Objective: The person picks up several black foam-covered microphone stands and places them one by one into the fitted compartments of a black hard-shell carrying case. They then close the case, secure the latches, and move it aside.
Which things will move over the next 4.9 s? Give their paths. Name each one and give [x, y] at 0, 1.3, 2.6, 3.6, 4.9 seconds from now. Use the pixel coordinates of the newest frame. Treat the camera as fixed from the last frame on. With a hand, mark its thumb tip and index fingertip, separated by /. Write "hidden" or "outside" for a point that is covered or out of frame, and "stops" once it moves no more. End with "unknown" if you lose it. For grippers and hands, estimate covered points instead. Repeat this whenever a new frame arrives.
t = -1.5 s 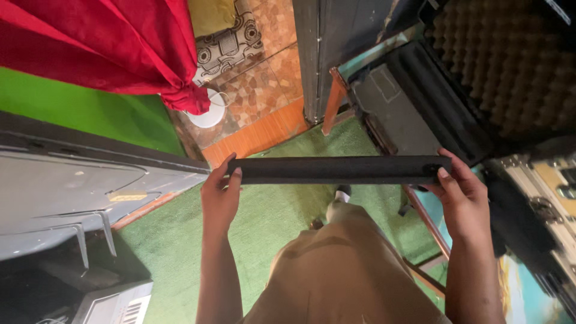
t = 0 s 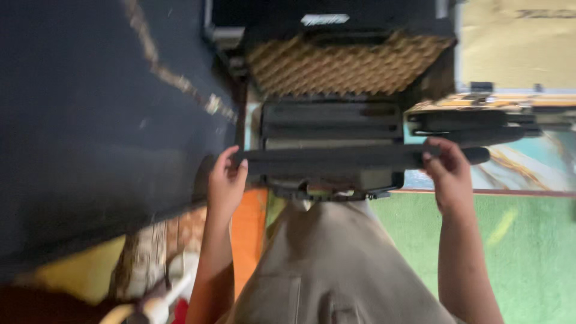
long black foam microphone cover: [335, 159] [375, 118] [382, 120] [370, 117] [362, 114]
left hand: [246, 161]/[238, 146] [306, 120]/[303, 113] [349, 133]/[351, 114] [310, 124]/[307, 105] [325, 134]/[323, 98]
right hand: [426, 155]/[429, 140] [422, 139]/[430, 133] [408, 140]/[409, 124] [395, 136]/[405, 124] [377, 138]/[385, 105]

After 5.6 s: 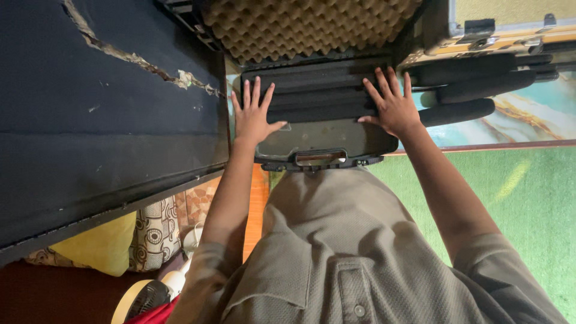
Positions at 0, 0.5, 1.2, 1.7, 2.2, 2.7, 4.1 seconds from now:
long black foam microphone cover: [320, 110] [304, 94] stops
left hand: [285, 125]/[271, 83] [294, 131]/[270, 84] [270, 191]/[247, 149] [300, 165]/[291, 112] [216, 84]/[231, 40] [272, 192]/[297, 171] [486, 81]/[489, 54]
right hand: [359, 121]/[365, 78] [361, 118]/[383, 69] [414, 165]/[423, 130] [476, 145]/[487, 111] [385, 179]/[409, 157] [339, 298]/[363, 289] outside

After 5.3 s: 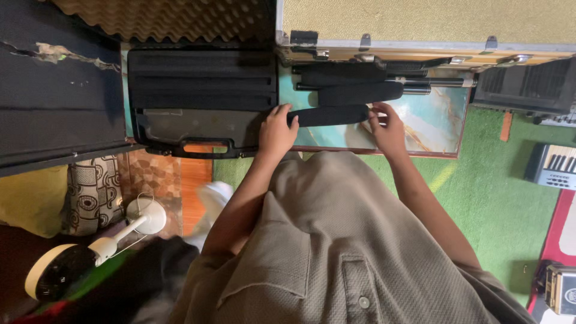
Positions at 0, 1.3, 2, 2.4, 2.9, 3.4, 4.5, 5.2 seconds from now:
short black foam microphone cover: [328, 115] [339, 115] [316, 119] [259, 138] [186, 158] [150, 161] [171, 126] [176, 123]
left hand: [296, 119]/[290, 105] [302, 122]/[299, 100] [280, 126]/[271, 107] [232, 147]/[222, 132] [172, 166]/[159, 151] [137, 169]/[124, 155] [152, 132]/[147, 117] [153, 127]/[150, 118]
right hand: [371, 114]/[375, 104] [382, 120]/[381, 107] [361, 123]/[362, 112] [315, 132]/[314, 123] [252, 145]/[249, 137] [214, 151]/[212, 141] [220, 130]/[223, 119] [218, 128]/[227, 123]

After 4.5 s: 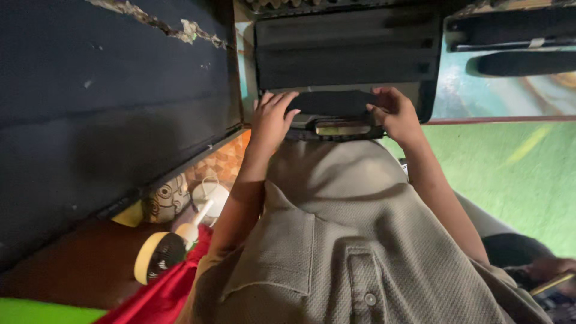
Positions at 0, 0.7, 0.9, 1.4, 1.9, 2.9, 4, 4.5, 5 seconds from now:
short black foam microphone cover: [333, 103] [326, 99] [324, 101] [324, 100] [322, 99] [318, 95] [273, 136] stops
left hand: [298, 111]/[295, 93] [293, 105]/[292, 94] [292, 107]/[287, 89] [290, 106]/[288, 92] [288, 104]/[292, 90] [285, 101]/[286, 90] [297, 123]/[291, 92] [287, 156]/[279, 122] [282, 157]/[281, 156]
right hand: [372, 107]/[374, 94] [360, 104]/[368, 98] [360, 103]/[371, 100] [357, 103]/[364, 97] [357, 105]/[361, 98] [355, 104]/[358, 96] [410, 94]/[409, 76] [420, 127]/[425, 111] [446, 185]/[444, 176]

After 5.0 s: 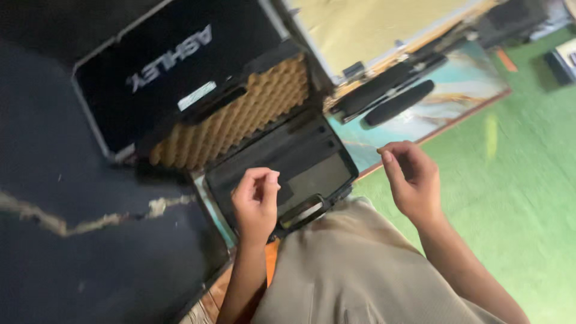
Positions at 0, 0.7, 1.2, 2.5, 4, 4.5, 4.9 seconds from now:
short black foam microphone cover: [400, 103] [400, 103] [400, 103] [400, 103] [549, 93] [548, 91] outside
left hand: [273, 172]/[274, 173] [423, 228]/[427, 225] [551, 282]/[556, 270] [537, 135]/[530, 110] [523, 104]/[512, 96] [522, 102]/[511, 96] [574, 80]/[560, 71]
right hand: [385, 155]/[383, 152] outside/[555, 318] outside outside outside outside outside

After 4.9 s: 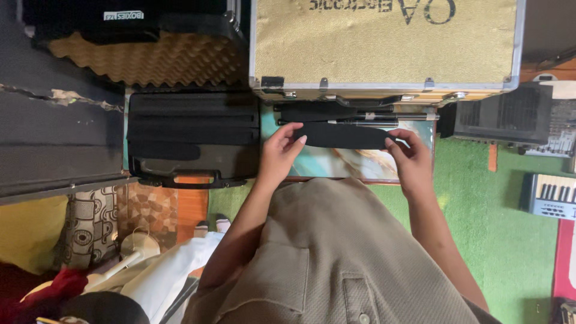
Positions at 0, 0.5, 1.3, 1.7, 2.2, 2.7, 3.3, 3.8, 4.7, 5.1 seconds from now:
short black foam microphone cover: [343, 136] [346, 142] [241, 209] [175, 258] [128, 268] [112, 241] [103, 201] [126, 172] [176, 157] [178, 157]
left hand: [304, 142]/[301, 129] [297, 144]/[294, 134] [205, 232]/[205, 226] [155, 286]/[154, 280] [114, 293]/[114, 286] [95, 265]/[95, 259] [79, 214]/[79, 206] [100, 177]/[102, 169] [155, 161]/[157, 154] [160, 162]/[158, 156]
right hand: [388, 144]/[391, 136] [396, 146]/[401, 138] [288, 178]/[285, 170] [211, 225]/[208, 216] [167, 235]/[164, 226] [152, 213]/[151, 206] [145, 188]/[147, 180] [160, 175]/[165, 167] [203, 157]/[202, 155] [200, 162]/[203, 155]

